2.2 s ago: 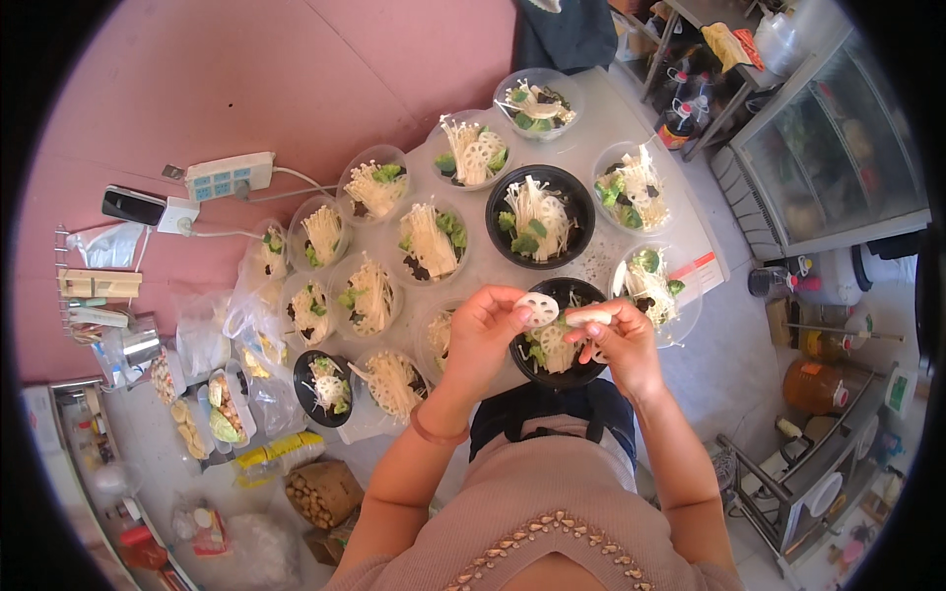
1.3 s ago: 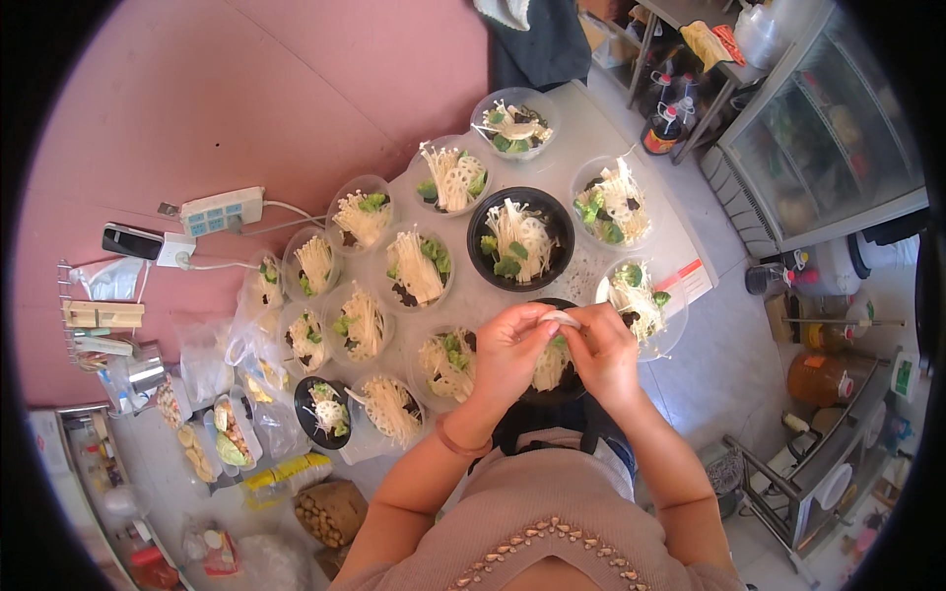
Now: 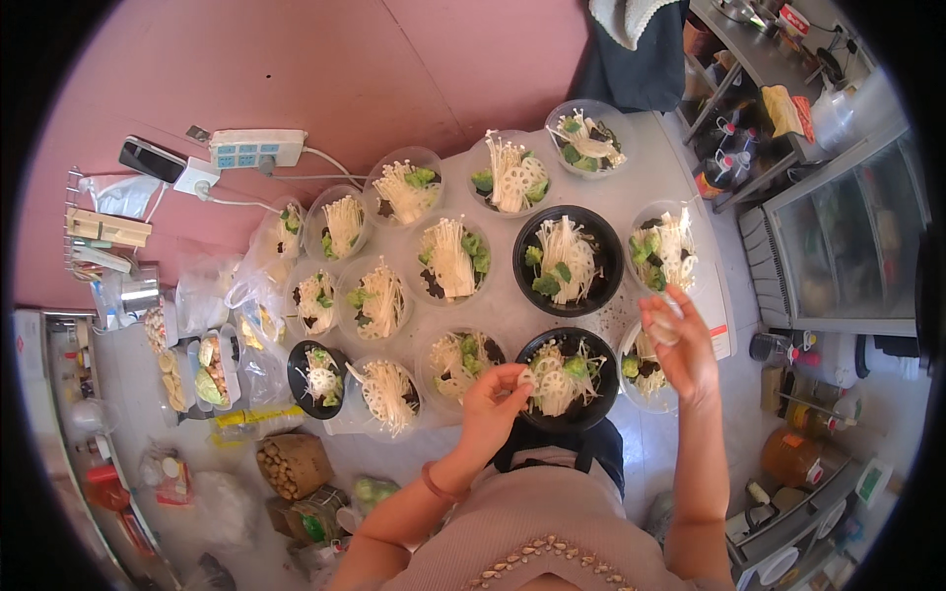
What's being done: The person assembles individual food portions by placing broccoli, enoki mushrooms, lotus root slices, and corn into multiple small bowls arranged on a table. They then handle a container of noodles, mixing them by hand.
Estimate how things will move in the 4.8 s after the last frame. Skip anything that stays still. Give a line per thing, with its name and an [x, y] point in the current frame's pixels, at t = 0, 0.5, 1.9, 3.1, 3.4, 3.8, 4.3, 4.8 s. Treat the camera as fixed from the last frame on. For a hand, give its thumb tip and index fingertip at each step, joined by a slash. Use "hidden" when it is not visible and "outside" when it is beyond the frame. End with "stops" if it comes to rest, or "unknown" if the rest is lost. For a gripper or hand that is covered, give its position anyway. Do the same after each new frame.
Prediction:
lotus root slice: [526, 380] [539, 413] [478, 425] [498, 430] [496, 440] [405, 449] [324, 380] [324, 380]
handful of lotus root slices: [662, 325] [655, 367] hidden [582, 381] [514, 431] [395, 447] [353, 391] [312, 323]
left hand: [531, 382]/[528, 367] [531, 419]/[532, 404] [471, 428]/[477, 417] [482, 438]/[483, 425] [474, 447]/[473, 442] [378, 459]/[377, 455] [302, 412]/[296, 401] [301, 425]/[297, 415]
right hand: [670, 312]/[668, 288] [653, 357]/[649, 344] [485, 434]/[476, 423] [598, 381]/[593, 375] [514, 428]/[513, 413] [389, 451]/[391, 441] [355, 397]/[358, 400] [315, 331]/[315, 327]

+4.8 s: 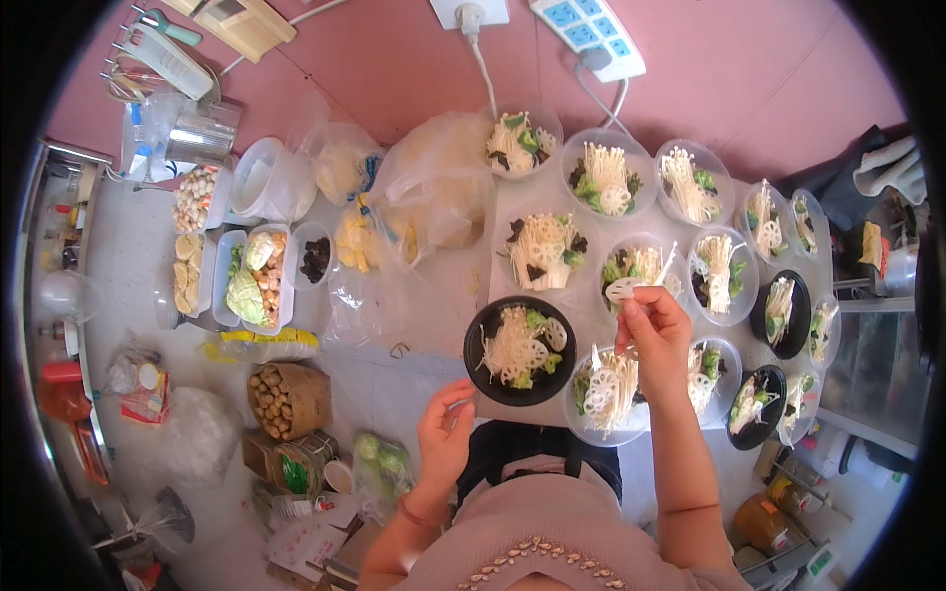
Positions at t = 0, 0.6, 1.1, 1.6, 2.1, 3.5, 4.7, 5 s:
handful of lotus root slices: [625, 290] [596, 148] [766, 248] [684, 257] [611, 320] hidden hidden hidden
left hand: [471, 407]/[469, 392] [457, 411]/[457, 396] [451, 397]/[451, 384] [451, 408]/[450, 396] [448, 419]/[448, 409] [280, 379]/[276, 370] [254, 316]/[249, 291] [256, 314]/[251, 291]
right hand: [631, 303]/[627, 297] [591, 125]/[583, 120] [772, 254]/[771, 245] [685, 273]/[686, 265] [617, 327]/[618, 313] [283, 229]/[284, 225] [267, 309]/[265, 271] [268, 309]/[271, 270]

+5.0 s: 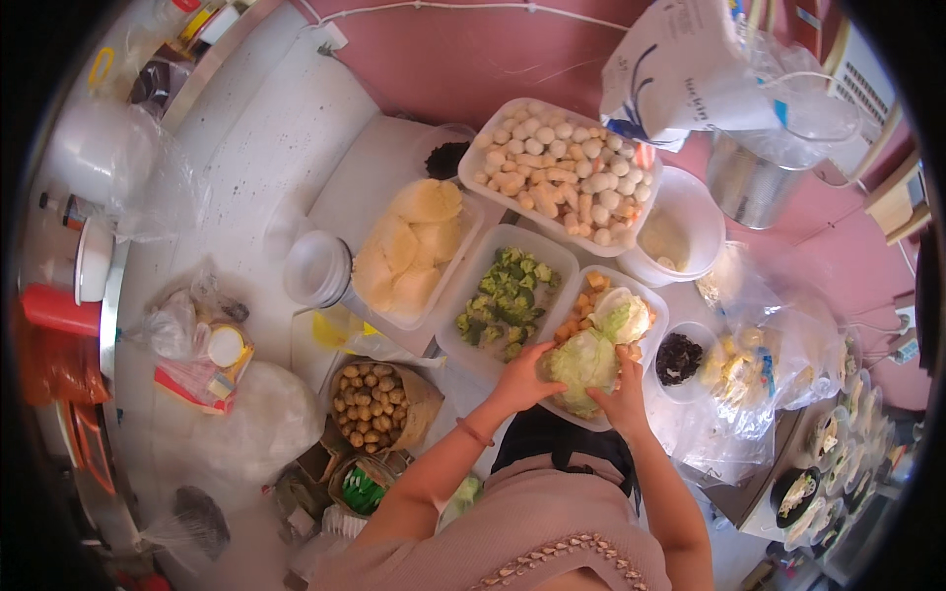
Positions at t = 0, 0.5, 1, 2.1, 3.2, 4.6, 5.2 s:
large green cabbage half: [581, 366] [535, 349] [493, 327] [494, 326] [495, 326] stops
left hand: [562, 388]/[551, 345] [518, 353]/[503, 328] [473, 336]/[459, 308] [483, 338]/[477, 318] [491, 341]/[486, 320] [695, 460]/[715, 444] [745, 450]/[747, 443]
right hand: [592, 393]/[623, 347] [595, 385]/[612, 349] [630, 394]/[642, 378] [587, 438]/[637, 414] [616, 453]/[666, 427] [714, 466]/[719, 469] [720, 426]/[732, 400]

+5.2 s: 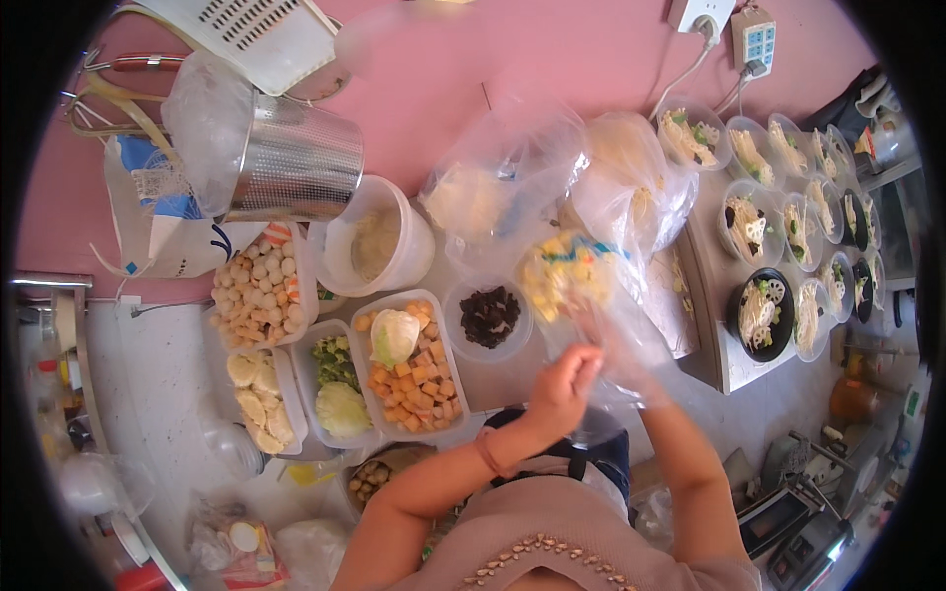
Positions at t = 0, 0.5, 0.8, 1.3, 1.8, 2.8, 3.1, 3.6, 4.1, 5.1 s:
clear plastic bag of corn pieces: [573, 288] [585, 322] [565, 315] [554, 310] [566, 313] [575, 321] [561, 320] [545, 322] stops
handful of corn cob slices: hidden hidden hidden hidden hidden [577, 352] [768, 366] [790, 271] [780, 201] [693, 139]
left hand: [591, 360]/[591, 350] [538, 347]/[529, 332] [584, 385]/[578, 345] [626, 458]/[639, 452] [574, 392]/[577, 356] [568, 311]/[577, 290] [598, 354]/[595, 315] [587, 359]/[568, 315] [596, 354]/[569, 320] [608, 337]/[574, 309]
right hand: [571, 341]/[565, 306] [549, 323]/[544, 302] [550, 320]/[550, 299] [532, 304]/[534, 281] [523, 316]/[524, 294] [578, 359]/[575, 336] [753, 384]/[764, 351] [804, 253]/[788, 252] [781, 204]/[770, 192] [690, 121]/[697, 118]

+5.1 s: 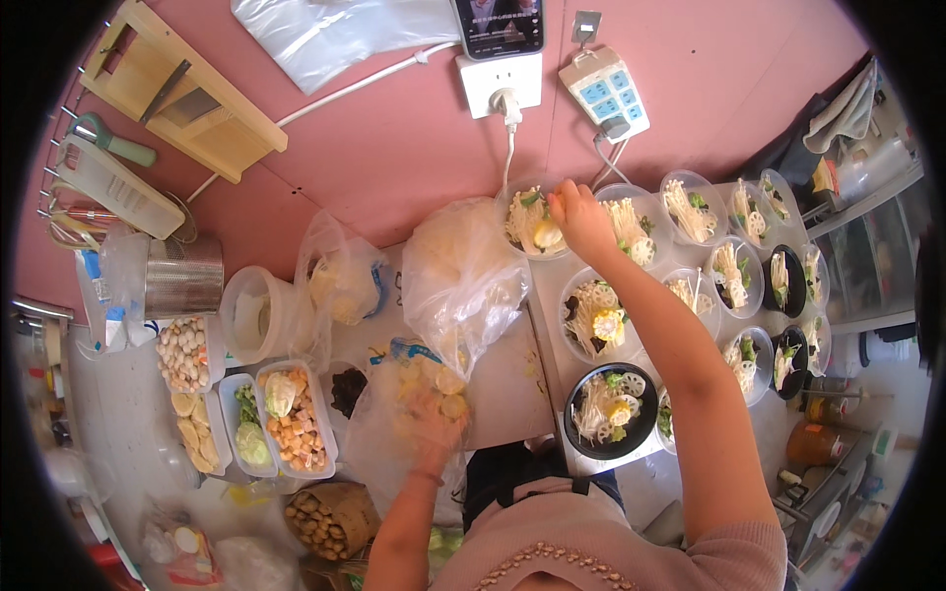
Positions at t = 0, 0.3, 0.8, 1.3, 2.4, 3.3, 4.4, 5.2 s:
clear plastic bag of corn pieces: [418, 396] [415, 398] [429, 403] [452, 392] [452, 392] [452, 392] [431, 375] [431, 374]
handful of corn cob slices: [553, 222] [593, 187] [602, 220] stops
handful of corn cob slices: hidden hidden [428, 469] [657, 331] [695, 209] [687, 348] hidden hidden
left hand: [466, 413]/[435, 385] [449, 412]/[436, 393] [428, 478]/[419, 453] [679, 323]/[689, 312] [713, 244]/[717, 226] [701, 322]/[693, 321] [429, 418]/[420, 401] [412, 413]/[413, 396]
right hand: [547, 203]/[561, 196] [581, 189]/[593, 178] [580, 422]/[567, 377] [715, 413]/[715, 399] [711, 353]/[723, 325] [725, 342]/[699, 336] [448, 422]/[440, 403] [446, 429]/[441, 408]

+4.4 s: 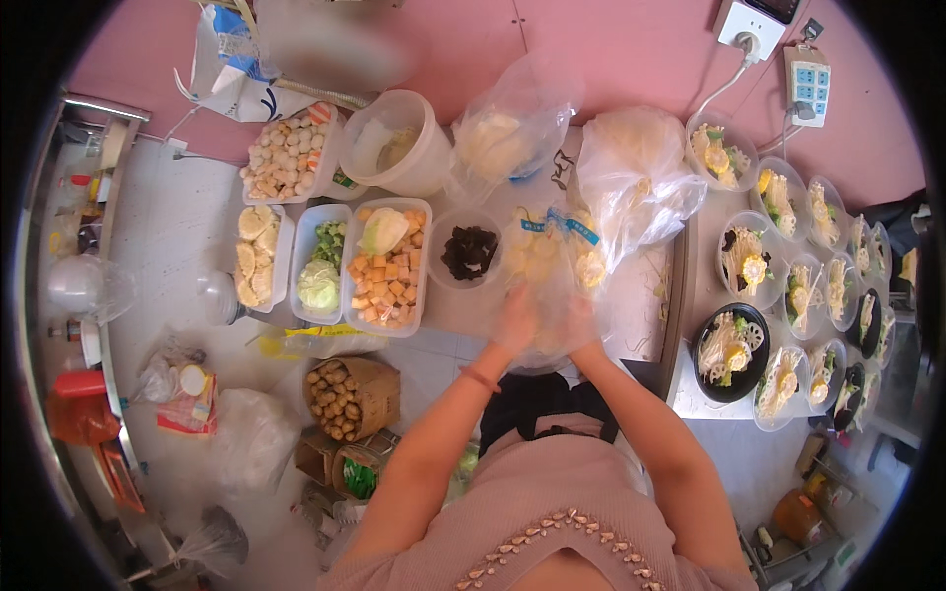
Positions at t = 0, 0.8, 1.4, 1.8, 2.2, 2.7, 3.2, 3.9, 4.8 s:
stack of corn cob slices: hidden hidden hidden hidden [565, 330] [698, 443] [785, 509] [845, 461] [878, 411]
handful of corn cob slices: hidden hidden hidden hidden [534, 283] [521, 297] [833, 434] [880, 318] [905, 294]
left hand: [538, 307]/[533, 287] [528, 294]/[535, 276] [541, 278]/[542, 265] [544, 275]/[552, 267] [539, 283]/[539, 269] [524, 311]/[513, 277] [814, 430]/[832, 398] [865, 320]/[880, 293] [874, 413]/[888, 411]
right hand: [556, 317]/[556, 294] [550, 324]/[553, 300] [580, 274]/[584, 255] [562, 267]/[566, 246] [560, 324]/[569, 309] [704, 459]/[710, 427] [785, 521]/[792, 501] [847, 472]/[847, 454] [878, 409]/[877, 400]

